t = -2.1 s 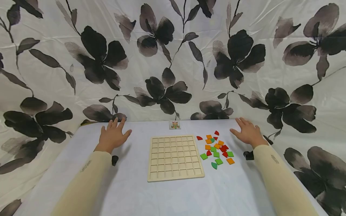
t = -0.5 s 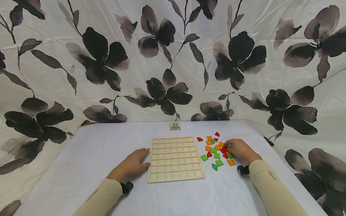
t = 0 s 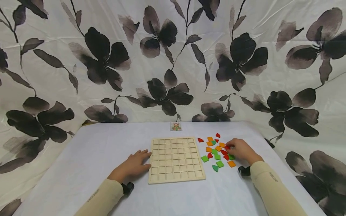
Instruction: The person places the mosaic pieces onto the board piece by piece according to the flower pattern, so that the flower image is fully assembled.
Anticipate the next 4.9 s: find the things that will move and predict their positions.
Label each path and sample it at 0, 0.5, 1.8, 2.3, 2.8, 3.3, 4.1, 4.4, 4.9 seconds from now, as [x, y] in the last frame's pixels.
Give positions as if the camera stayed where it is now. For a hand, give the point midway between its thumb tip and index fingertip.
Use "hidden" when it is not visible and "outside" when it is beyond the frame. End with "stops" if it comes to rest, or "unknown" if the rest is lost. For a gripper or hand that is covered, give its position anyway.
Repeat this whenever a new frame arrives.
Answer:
red quarter-circle mosaic piece: [228, 147] [216, 144] [182, 144] [181, 144] stops
right hand: [220, 149] [208, 145] [176, 145] stops

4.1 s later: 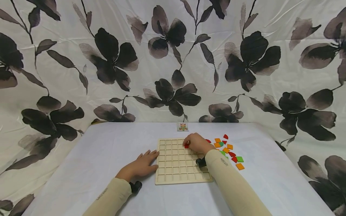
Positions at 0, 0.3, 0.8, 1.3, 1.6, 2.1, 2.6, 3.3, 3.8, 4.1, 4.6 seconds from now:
red quarter-circle mosaic piece: [225, 137] [225, 137] [225, 137] [225, 137] [225, 137] [225, 137] [226, 135] [226, 133] [198, 134] [183, 142] [175, 146]
right hand: [182, 145] [181, 143] [182, 145] [181, 144] [180, 141] [181, 145] [209, 134] [218, 136] [192, 133] [177, 138] [169, 143]

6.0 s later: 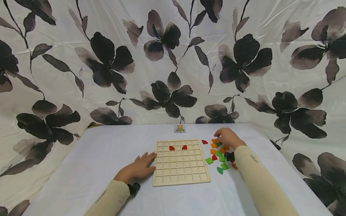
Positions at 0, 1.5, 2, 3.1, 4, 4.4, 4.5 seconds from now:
red triangle mosaic piece: hidden [197, 140] [178, 146] stops
right hand: [209, 138] [191, 141] [173, 147] [177, 144] [207, 145] stops

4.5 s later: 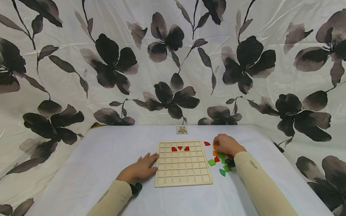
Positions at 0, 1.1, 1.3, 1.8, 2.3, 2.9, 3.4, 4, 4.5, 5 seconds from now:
orange square mosaic piece: [216, 146] [186, 153] [183, 155] stops
orange square mosaic piece: [217, 142] [217, 142] [217, 142] [217, 142] [217, 142] [217, 142] [217, 142] [205, 142] [193, 150] [188, 153]
right hand: [209, 147] [180, 153] [177, 154] [175, 154] [180, 150] [205, 141] [210, 143] [198, 143] [187, 150] [181, 154]

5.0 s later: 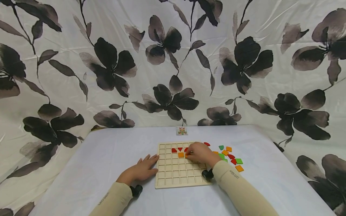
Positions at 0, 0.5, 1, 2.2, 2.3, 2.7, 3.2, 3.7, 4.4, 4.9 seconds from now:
orange square mosaic piece: [229, 149] [229, 149] hidden [229, 148] [227, 147] [208, 147] [187, 151] [176, 156] stops
right hand: [181, 155] [182, 155] [200, 147] [222, 149] [220, 148] [202, 147] [182, 151] [171, 156] [169, 155] [178, 151]

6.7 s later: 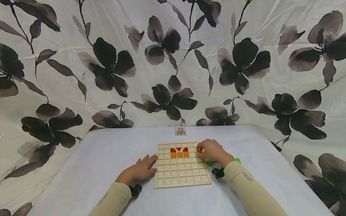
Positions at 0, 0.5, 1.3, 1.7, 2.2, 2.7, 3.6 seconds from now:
orange square mosaic piece: [199, 152] [184, 157] [180, 160] stops
teal quarter-circle mosaic piece: [220, 147] [220, 147] [220, 147] [220, 147] [219, 147] [219, 147] [202, 150]
right hand: [192, 153] [178, 157] [174, 161] [186, 151] [207, 144] [213, 147] [197, 147]

